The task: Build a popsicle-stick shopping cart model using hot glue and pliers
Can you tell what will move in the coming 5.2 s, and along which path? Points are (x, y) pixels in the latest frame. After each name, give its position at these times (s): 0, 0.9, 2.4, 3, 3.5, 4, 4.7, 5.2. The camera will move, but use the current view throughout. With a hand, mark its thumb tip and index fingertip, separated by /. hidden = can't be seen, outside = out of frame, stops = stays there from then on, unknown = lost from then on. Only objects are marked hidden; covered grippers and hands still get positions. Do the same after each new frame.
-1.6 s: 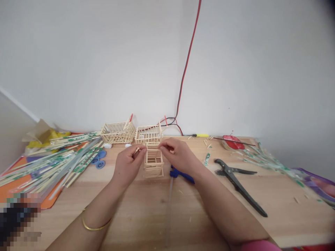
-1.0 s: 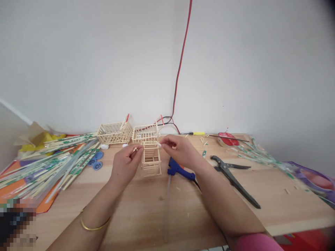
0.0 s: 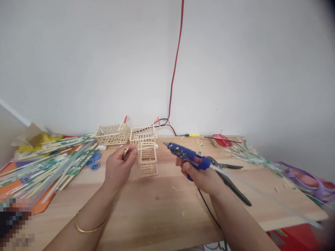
blue hot glue gun: (188, 156) (178, 161) (182, 153) (173, 155) (169, 153) (187, 178) (176, 182) (181, 167)
short wooden stick: hidden hidden (161, 167) (163, 167) (155, 162) (140, 155) (140, 156) (136, 154)
short wooden stick: (126, 153) (126, 154) (136, 171) (137, 171) (137, 168) (128, 158) (127, 160) (121, 157)
left hand: (135, 151)/(136, 152) (136, 151)/(136, 154) (150, 167)/(149, 171) (152, 171)/(153, 170) (156, 172)/(150, 169) (144, 160)/(143, 162) (143, 160)/(140, 164) (138, 157)/(137, 159)
right hand: (183, 163)/(182, 166) (170, 167)/(177, 171) (161, 170)/(171, 162) (158, 174)/(163, 172) (154, 171)/(162, 161) (174, 190)/(178, 187) (164, 190)/(165, 183) (173, 174)/(183, 170)

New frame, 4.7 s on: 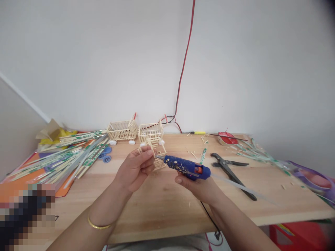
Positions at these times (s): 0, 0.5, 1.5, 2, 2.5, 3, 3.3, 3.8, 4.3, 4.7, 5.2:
blue hot glue gun: (187, 167) (190, 158) (196, 156) (192, 153) stops
short wooden stick: (151, 148) (147, 145) (158, 140) (158, 140) (158, 140) (157, 141) (156, 141) hidden hidden hidden hidden
short wooden stick: (140, 151) (135, 148) hidden hidden hidden hidden (138, 134) (142, 142) (142, 142) (142, 141) (139, 140)
left hand: (154, 151)/(151, 155) (150, 148)/(149, 150) (151, 142)/(149, 147) (151, 141)/(149, 146) (151, 140)/(149, 145) (154, 141)/(151, 145) (145, 135)/(146, 135) (147, 143)/(149, 142) (148, 143)/(149, 140) (147, 143)/(148, 140) (146, 142)/(146, 136)
right hand: (174, 178)/(174, 173) (180, 166)/(189, 163) (188, 150)/(187, 146) (190, 150)/(188, 146) (189, 151)/(187, 148) (189, 150)/(187, 149) (187, 151)/(186, 151) (183, 153)/(181, 154) (171, 156)/(167, 148) (168, 155)/(164, 152) (168, 155)/(163, 152)

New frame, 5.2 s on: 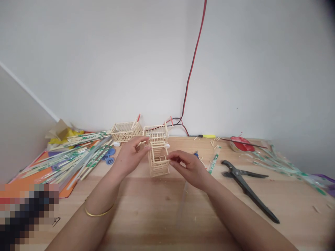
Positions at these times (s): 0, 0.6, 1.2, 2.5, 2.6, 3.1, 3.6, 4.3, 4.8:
blue hot glue gun: (196, 155) (196, 155) (192, 165) (205, 175) (197, 177) (196, 179) (200, 177) stops
short wooden stick: hidden (169, 192) (181, 196) (152, 177) (152, 174) (155, 175) (160, 178) (164, 181) (160, 176)
short wooden stick: (142, 144) (155, 168) (171, 197) (133, 178) (133, 176) (138, 179) (144, 187) (147, 191) (142, 189)
left hand: (149, 146)/(149, 140) (173, 198)/(172, 210) (180, 198)/(182, 204) (153, 173)/(154, 174) (153, 172)/(153, 170) (154, 170)/(156, 178) (161, 182)/(160, 186) (164, 188)/(162, 191) (159, 180)/(158, 188)
right hand: (172, 162)/(167, 159) (174, 193)/(176, 197) (191, 176)/(191, 171) (197, 193)/(194, 185) (189, 193)/(190, 187) (191, 191)/(190, 188) (195, 190)/(191, 188) stops

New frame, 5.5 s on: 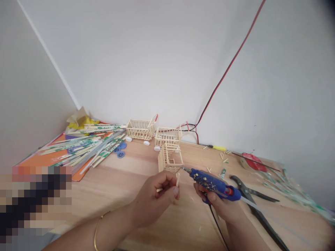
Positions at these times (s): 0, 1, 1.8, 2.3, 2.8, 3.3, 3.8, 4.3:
blue hot glue gun: (215, 185) (220, 188) (218, 186) (215, 190) (212, 190) (208, 185) (213, 198) (206, 197)
short wooden stick: (178, 181) (176, 183) (175, 182) (176, 181) (175, 182) (174, 181) (171, 174) (170, 174)
short wooden stick: (160, 190) (158, 188) (158, 186) (156, 182) (156, 183) (155, 182) (150, 174) (149, 174)
left hand: (179, 190)/(176, 194) (178, 185)/(176, 194) (176, 183)/(174, 192) (176, 180)/(175, 190) (175, 180)/(176, 189) (174, 181)/(174, 190) (172, 173)/(171, 174) (172, 173)/(171, 174)
right hand: (209, 195)/(204, 194) (222, 200)/(207, 195) (216, 197)/(207, 195) (208, 201)/(206, 197) (201, 200)/(207, 198) (197, 194)/(206, 195) (204, 213)/(204, 205) (193, 210)/(202, 204)

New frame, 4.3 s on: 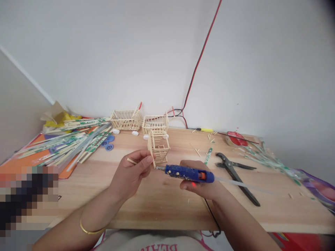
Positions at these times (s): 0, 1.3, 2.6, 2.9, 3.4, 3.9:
blue hot glue gun: (189, 174) (193, 155) (192, 155) (191, 156) (196, 153) (202, 153)
short wooden stick: (153, 158) (162, 135) (162, 137) stops
short wooden stick: (132, 162) (151, 138) (151, 141) (138, 135) (146, 156) (154, 181)
left hand: (154, 157)/(155, 159) (159, 135)/(160, 138) (159, 137)/(161, 134) (148, 133)/(150, 133) (144, 135)/(147, 136) (158, 173)/(162, 172)
right hand: (177, 187)/(186, 181) (190, 161)/(187, 154) (188, 162)/(187, 159) (187, 162)/(187, 159) (189, 159)/(195, 160) (191, 160)/(193, 157)

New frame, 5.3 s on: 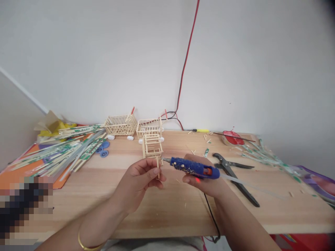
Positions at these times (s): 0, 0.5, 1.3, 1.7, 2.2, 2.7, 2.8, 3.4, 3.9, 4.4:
blue hot glue gun: (194, 168) (192, 167) (194, 175) (190, 175) (185, 172) (198, 159) (200, 157) (217, 151) (215, 150) (215, 151)
short wooden stick: (158, 168) (158, 169) (146, 160) (148, 161) (142, 157) (152, 143) (154, 143) stops
left hand: (163, 170)/(160, 169) (163, 171)/(161, 170) (150, 161)/(148, 163) (150, 162)/(147, 165) (145, 159)/(144, 160) (149, 144)/(152, 145) (150, 144)/(153, 145) (154, 144)/(153, 149) (153, 144)/(152, 148) (141, 138)/(145, 137)
right hand: (181, 179)/(188, 175) (179, 177)/(190, 175) (178, 186)/(188, 179) (176, 188)/(187, 181) (176, 183)/(187, 179) (187, 167)/(194, 166) (189, 164)/(195, 164) (201, 154)/(204, 154) (200, 154)/(202, 154) (198, 154)/(199, 151)

